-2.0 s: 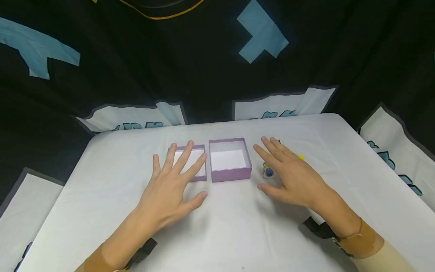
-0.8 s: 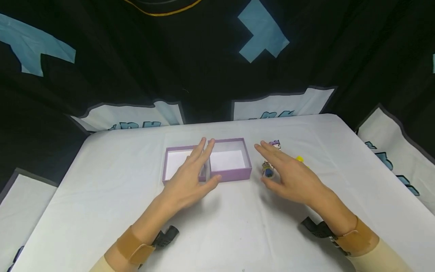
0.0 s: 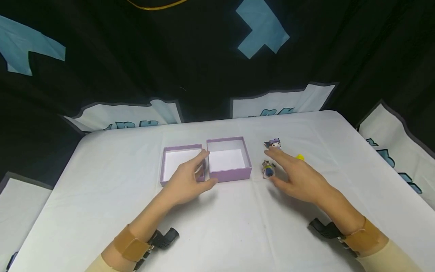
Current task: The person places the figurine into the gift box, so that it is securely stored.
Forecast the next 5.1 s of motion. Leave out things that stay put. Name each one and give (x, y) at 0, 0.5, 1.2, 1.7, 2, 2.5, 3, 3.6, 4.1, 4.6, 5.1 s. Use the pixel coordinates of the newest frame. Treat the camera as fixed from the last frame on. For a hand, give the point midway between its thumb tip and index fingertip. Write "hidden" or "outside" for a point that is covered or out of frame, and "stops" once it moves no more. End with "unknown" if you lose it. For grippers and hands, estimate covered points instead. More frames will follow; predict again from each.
small blue and yellow figurine: (268, 169) (268, 169) (266, 172) (265, 175) (264, 174) (260, 168) (256, 160) (240, 158) (229, 158) (222, 160) (216, 163)
right hand: (262, 165) (262, 167) (260, 171) (260, 174) (259, 174) (254, 168) (250, 161) (235, 159) (223, 159) (216, 160) (212, 165)

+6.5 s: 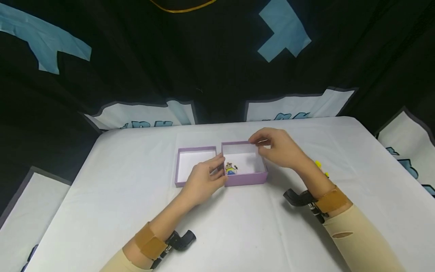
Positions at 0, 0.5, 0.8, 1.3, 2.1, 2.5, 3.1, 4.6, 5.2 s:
purple and black Kuromi figurine: (290, 151) (290, 151) (291, 152) (290, 152) (287, 153) (280, 150) (260, 150) (239, 160) (239, 161)
right hand: (249, 145) (283, 148) (285, 151) (284, 151) (280, 153) (274, 150) (254, 150) (233, 160) (232, 161)

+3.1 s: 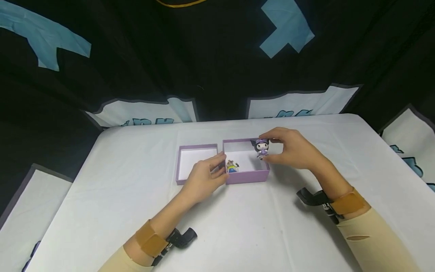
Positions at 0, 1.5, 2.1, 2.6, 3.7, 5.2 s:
purple and black Kuromi figurine: (262, 148) (241, 159) (240, 159) (239, 160) (243, 160) (243, 160)
right hand: (256, 148) (234, 158) (233, 159) (234, 160) (247, 149) (317, 161)

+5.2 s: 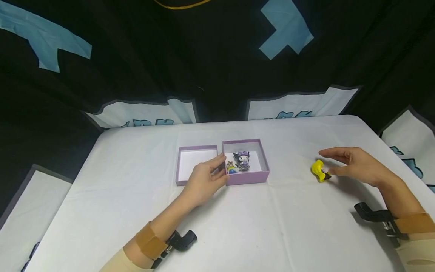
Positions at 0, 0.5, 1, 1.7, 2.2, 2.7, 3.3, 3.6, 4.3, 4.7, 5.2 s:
yellow-haired princess figurine: (319, 171) (316, 171) (316, 172) (308, 170) (294, 164) (275, 157) (259, 158) (257, 160) (254, 163) (254, 165) (257, 166)
left hand: (222, 166) (221, 166) (222, 166) (222, 166) (222, 166) (222, 166) (222, 166) (222, 167) (223, 167) (222, 167) (215, 156)
right hand: (316, 162) (313, 169) (310, 170) (301, 169) (288, 164) (271, 156) (254, 158) (252, 160) (250, 165) (250, 166) (237, 148)

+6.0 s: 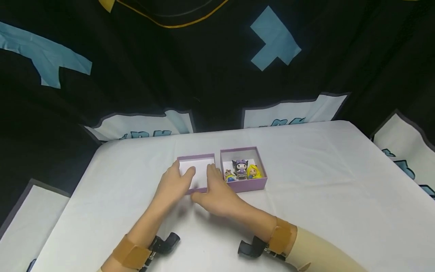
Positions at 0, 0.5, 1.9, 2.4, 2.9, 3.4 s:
purple gift box lid: (196, 173) (193, 172) (231, 143) (242, 137) (245, 143) (243, 157)
left hand: (180, 162) (179, 163) (205, 139) (213, 128) (223, 152) (224, 173)
right hand: (198, 177) (199, 175) (246, 145) (264, 133) (261, 144) (258, 164)

